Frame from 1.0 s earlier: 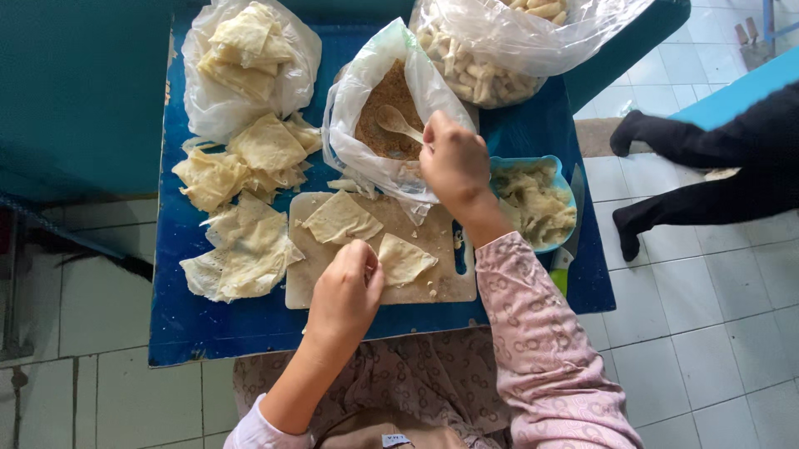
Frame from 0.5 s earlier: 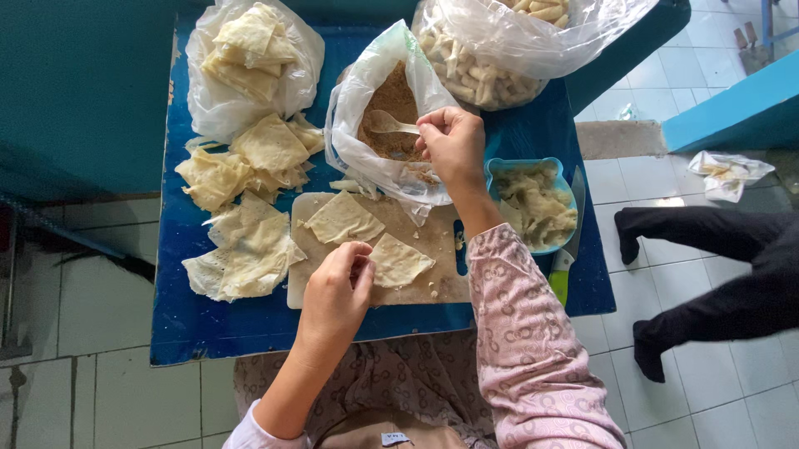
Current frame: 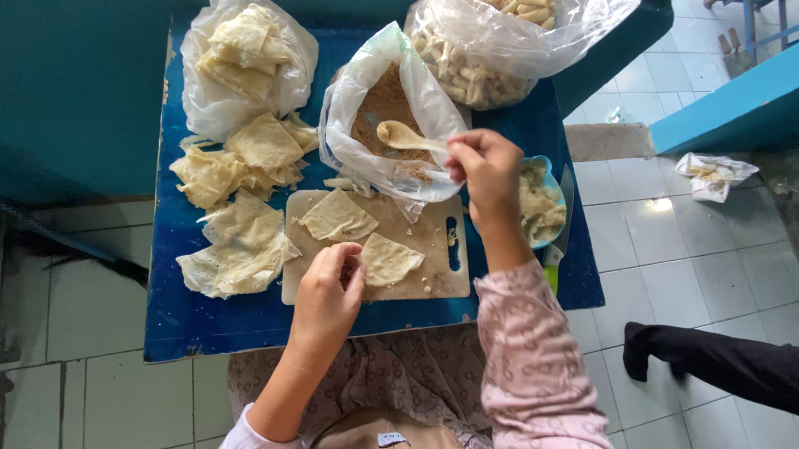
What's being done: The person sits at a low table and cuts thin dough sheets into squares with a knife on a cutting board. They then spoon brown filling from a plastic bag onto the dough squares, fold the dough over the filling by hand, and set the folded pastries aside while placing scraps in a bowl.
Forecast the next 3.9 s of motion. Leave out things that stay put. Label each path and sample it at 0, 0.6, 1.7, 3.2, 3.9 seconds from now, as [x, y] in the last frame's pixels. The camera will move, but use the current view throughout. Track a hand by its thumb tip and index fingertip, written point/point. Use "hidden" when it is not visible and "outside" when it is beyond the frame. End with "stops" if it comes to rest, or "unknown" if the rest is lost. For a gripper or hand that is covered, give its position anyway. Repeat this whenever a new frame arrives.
small pale plastic spoon: [409, 140] [406, 268] [392, 130] stops
left hand: [362, 266]/[356, 250] [360, 269]/[352, 245] [379, 271]/[371, 268] [377, 283]/[375, 269] [379, 273]/[369, 267]
right hand: [455, 146]/[450, 144] [442, 291]/[440, 282] [404, 257]/[412, 251] [410, 285]/[398, 268] [391, 271]/[395, 268]

